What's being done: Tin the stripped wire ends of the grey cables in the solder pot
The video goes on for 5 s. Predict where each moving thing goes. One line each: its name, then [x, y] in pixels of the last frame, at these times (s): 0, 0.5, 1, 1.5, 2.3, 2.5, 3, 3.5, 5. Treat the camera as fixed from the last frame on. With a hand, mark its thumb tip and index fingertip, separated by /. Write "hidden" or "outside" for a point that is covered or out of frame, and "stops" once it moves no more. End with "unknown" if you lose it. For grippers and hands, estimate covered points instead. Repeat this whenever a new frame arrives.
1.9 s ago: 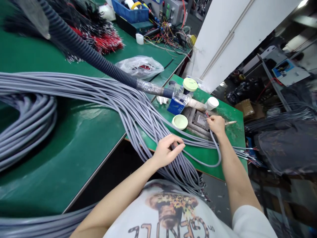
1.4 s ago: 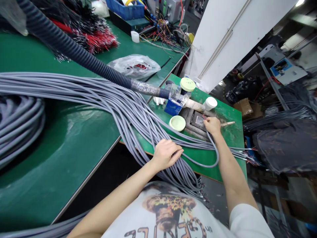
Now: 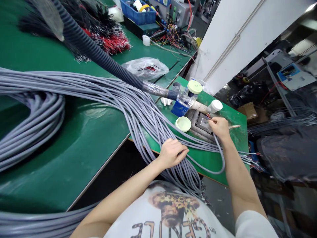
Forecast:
grey cable with stripped wire ends: [221, 171] [221, 168] [224, 175] [219, 182] [210, 160] [205, 170] [203, 181] [199, 180] [203, 176]
left hand: [187, 151]/[186, 151] [187, 151]/[186, 151] [187, 151]/[186, 151] [201, 154]/[198, 148] [205, 153]/[206, 145] [203, 154]/[208, 156] [205, 167]/[207, 171] [198, 163]/[200, 168] [202, 160]/[204, 162]
right hand: [209, 121]/[209, 125] [212, 124]/[211, 127] [213, 125]/[212, 131] [203, 148]/[205, 160] [209, 162]/[204, 168] [210, 161]/[207, 170] [214, 141]/[211, 151] [202, 147]/[200, 153] [206, 143]/[205, 146]

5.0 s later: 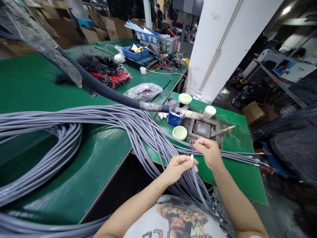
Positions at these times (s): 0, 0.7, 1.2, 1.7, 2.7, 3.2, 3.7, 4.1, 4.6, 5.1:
grey cable with stripped wire ends: [195, 177] [189, 165] [219, 157] [211, 146] [222, 143] [221, 143] [207, 180] [205, 196] [217, 194] [218, 187]
left hand: [193, 162]/[197, 164] [185, 150]/[190, 153] [186, 157]/[189, 154] [186, 158]/[189, 155] [186, 158]/[188, 155] [186, 158]/[189, 154] [188, 154]/[193, 155] [192, 164]/[198, 166] [195, 163]/[199, 169] [198, 160]/[200, 169]
right hand: [195, 145]/[195, 148] [193, 161]/[187, 156] [193, 129]/[190, 127] [183, 121]/[182, 123] [209, 118]/[208, 119] [209, 119]/[208, 120] [199, 171]/[192, 168] [199, 188]/[195, 185] [207, 186]/[203, 178] [209, 179]/[206, 172]

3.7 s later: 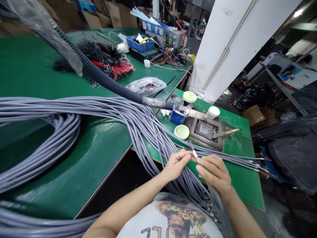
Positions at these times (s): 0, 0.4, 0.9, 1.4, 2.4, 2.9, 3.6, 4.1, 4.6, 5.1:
grey cable with stripped wire ends: [210, 185] [207, 201] [219, 200] [221, 192] [229, 201] [227, 210] hidden hidden hidden hidden
grey cable with stripped wire ends: hidden hidden hidden hidden hidden hidden [218, 169] [230, 189] [218, 186] [223, 190]
left hand: [191, 156]/[196, 157] [195, 167]/[201, 169] [198, 166]/[202, 172] [202, 163]/[202, 172] [207, 161]/[210, 174] [205, 162]/[205, 158] [215, 166]/[213, 163] [223, 178]/[222, 175] [219, 183]/[219, 186] [209, 173]/[211, 171]
right hand: [202, 175]/[195, 171] [200, 192]/[197, 189] [208, 190]/[205, 182] [211, 182]/[208, 176] [224, 202]/[222, 195] [224, 208]/[220, 197] [236, 176]/[232, 170] [233, 195]/[224, 189] [214, 187]/[215, 194] [218, 189]/[216, 190]

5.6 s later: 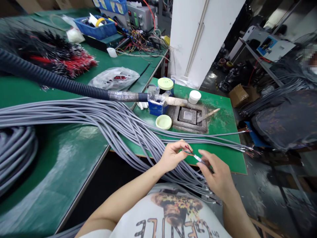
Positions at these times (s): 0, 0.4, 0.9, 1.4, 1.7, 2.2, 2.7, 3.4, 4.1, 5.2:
grey cable with stripped wire ends: [205, 164] [206, 151] [213, 170] [213, 169] [213, 169] [209, 174] [192, 157] [188, 148] [201, 148] [187, 147]
left hand: [191, 153]/[191, 154] [200, 143]/[199, 145] [202, 142]/[199, 140] [202, 141]/[199, 140] [201, 143]/[197, 141] [198, 143]/[195, 143] [177, 146]/[180, 146] stops
right hand: [199, 164]/[198, 155] [207, 150]/[206, 136] [208, 146]/[206, 134] [205, 146]/[203, 133] [205, 147]/[203, 134] [201, 143]/[198, 140] [176, 118]/[177, 121] [162, 118]/[164, 120] [189, 113]/[190, 114] [163, 117]/[165, 120]

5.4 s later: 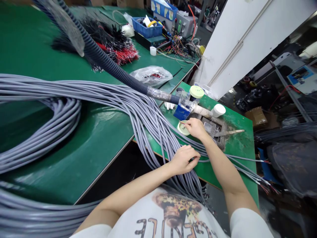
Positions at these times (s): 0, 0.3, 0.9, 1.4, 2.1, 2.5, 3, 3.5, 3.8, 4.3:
grey cable with stripped wire ends: [205, 161] [205, 161] [213, 166] [215, 167] [212, 179] [211, 178] [212, 177] [219, 186] [220, 187] [217, 182]
left hand: [198, 158]/[199, 159] [197, 158]/[199, 159] [198, 159]/[199, 159] [198, 158]/[200, 159] [202, 139]/[205, 142] [199, 140]/[199, 141] [206, 148]/[210, 145] [210, 159]/[214, 156] [212, 162]/[217, 160] [206, 157]/[210, 162]
right hand: [185, 124]/[185, 126] [190, 123]/[191, 126] [209, 126]/[209, 127] [211, 126]/[210, 128] [207, 142]/[203, 139] [207, 154]/[205, 147] [211, 157]/[208, 155] [211, 155]/[211, 151] [208, 150]/[206, 152] [213, 155]/[210, 155]

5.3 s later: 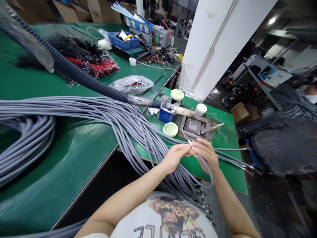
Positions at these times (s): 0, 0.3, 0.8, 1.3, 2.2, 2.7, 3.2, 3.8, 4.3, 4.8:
grey cable with stripped wire ends: [210, 174] [214, 162] [199, 146] [195, 144] [210, 139] [209, 140] [205, 172] [193, 181] [195, 183] [211, 188]
left hand: [191, 147]/[195, 151] [180, 150]/[183, 146] [176, 151]/[179, 148] [176, 150]/[178, 148] [176, 151]/[178, 148] [176, 150]/[179, 148] [179, 147]/[183, 152] [186, 159]/[188, 165] [187, 159]/[190, 162] [199, 162]/[200, 160]
right hand: [197, 154]/[192, 148] [199, 131]/[194, 128] [176, 119]/[174, 119] [169, 120]/[168, 120] [199, 118]/[198, 118] [199, 119]/[198, 119] [194, 153]/[186, 148] [193, 179]/[181, 177] [195, 178]/[183, 176] [217, 187]/[209, 180]

